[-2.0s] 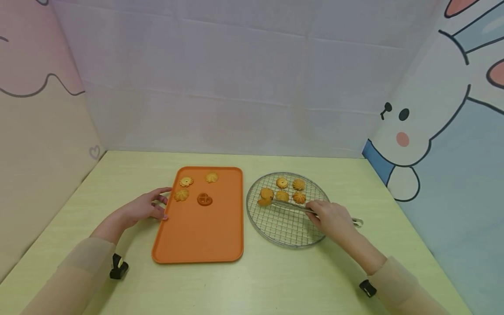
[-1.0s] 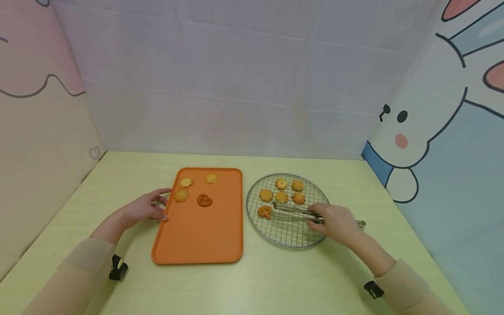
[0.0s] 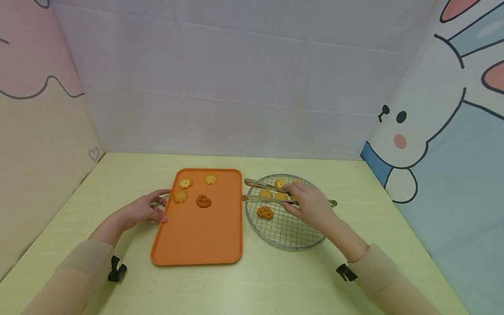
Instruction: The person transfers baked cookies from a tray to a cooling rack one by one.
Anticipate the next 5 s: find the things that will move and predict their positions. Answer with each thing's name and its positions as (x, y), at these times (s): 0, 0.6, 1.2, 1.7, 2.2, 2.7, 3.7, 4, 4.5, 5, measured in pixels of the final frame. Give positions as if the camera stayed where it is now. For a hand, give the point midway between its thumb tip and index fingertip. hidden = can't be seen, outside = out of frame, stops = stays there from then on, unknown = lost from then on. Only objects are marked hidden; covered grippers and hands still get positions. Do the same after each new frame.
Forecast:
metal tongs: (289, 196) (266, 193) (247, 197) (240, 202) (235, 203) (234, 204) (235, 203) (237, 202) (241, 199) (253, 194)
dark brown pretzel-shaped cookie: (204, 201) (204, 201) (204, 201) (204, 201) (204, 201) (202, 201) (201, 200) (202, 199) (203, 196) (211, 190)
right hand: (280, 196) (257, 194) (239, 198) (232, 203) (228, 204) (227, 205) (228, 205) (229, 204) (234, 202) (244, 196)

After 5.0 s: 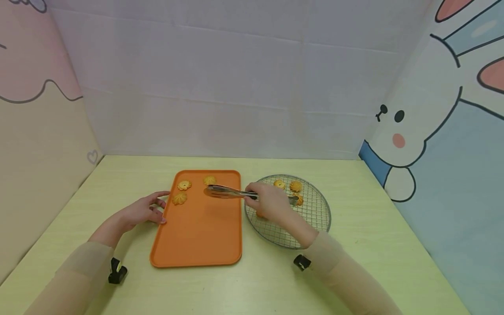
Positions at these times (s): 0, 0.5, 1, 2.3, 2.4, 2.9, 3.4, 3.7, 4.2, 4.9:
metal tongs: (252, 195) (265, 194) (283, 192) (329, 206) (329, 207) (327, 209) (325, 212) (325, 213) (322, 209) (313, 194)
dark brown pretzel-shaped cookie: (209, 192) (219, 190) (235, 186) (283, 199) (285, 201) (284, 207) (283, 211) (284, 215) stops
right hand: (243, 197) (256, 195) (273, 193) (318, 206) (319, 207) (316, 211) (316, 212) (316, 214) (313, 211) (304, 196)

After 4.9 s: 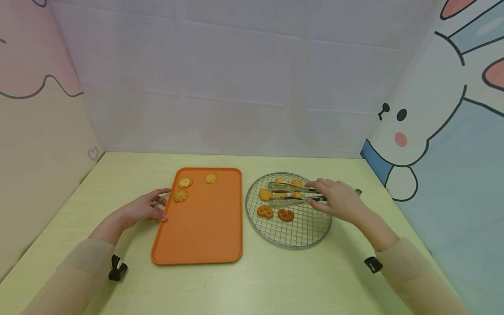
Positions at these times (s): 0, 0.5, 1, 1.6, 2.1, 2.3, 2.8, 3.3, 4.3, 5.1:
metal tongs: (314, 193) (301, 181) (282, 171) (261, 171) (245, 175) (242, 175) (242, 177) stops
right hand: (305, 195) (292, 183) (274, 172) (253, 172) (237, 175) (235, 175) (236, 178) (233, 177) (235, 178) (230, 178)

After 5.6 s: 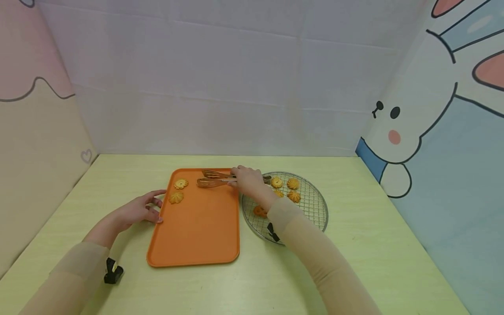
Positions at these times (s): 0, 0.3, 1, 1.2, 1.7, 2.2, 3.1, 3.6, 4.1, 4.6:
metal tongs: (235, 179) (237, 179) (247, 176) (252, 173) (265, 171) (288, 170) (331, 183) (344, 197) (346, 207) (345, 212)
pale yellow flower-shaped cookie: (204, 181) (205, 182) (212, 179) (215, 176) (224, 172) (241, 170) (282, 174) (294, 187) (298, 199) (298, 209)
right hand: (227, 179) (229, 180) (239, 177) (244, 175) (257, 171) (279, 171) (323, 183) (335, 197) (337, 208) (335, 213)

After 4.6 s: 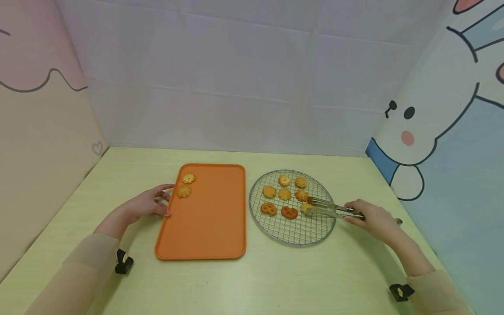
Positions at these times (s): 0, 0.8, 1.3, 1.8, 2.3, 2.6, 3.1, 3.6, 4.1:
metal tongs: (354, 213) (356, 212) (352, 202) (338, 191) (319, 180) (303, 177) (276, 175) (248, 181) (225, 188)
right hand: (344, 214) (345, 212) (341, 204) (328, 192) (310, 181) (295, 177) (267, 175) (238, 182) (219, 189)

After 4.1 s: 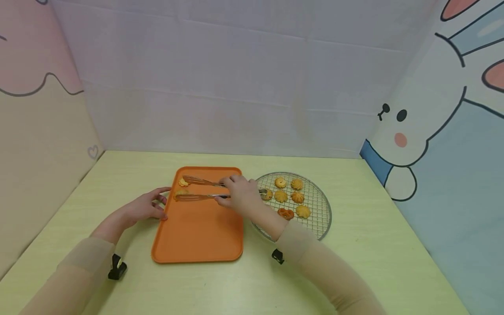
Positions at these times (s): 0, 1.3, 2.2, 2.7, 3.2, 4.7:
metal tongs: (223, 191) (215, 194) (211, 194) (212, 194) (218, 189) (272, 173)
golden flower-shaped cookie: (180, 194) (180, 194) (179, 194) (180, 196) (182, 192) (227, 172)
right hand: (217, 192) (208, 195) (205, 195) (205, 194) (212, 191) (264, 173)

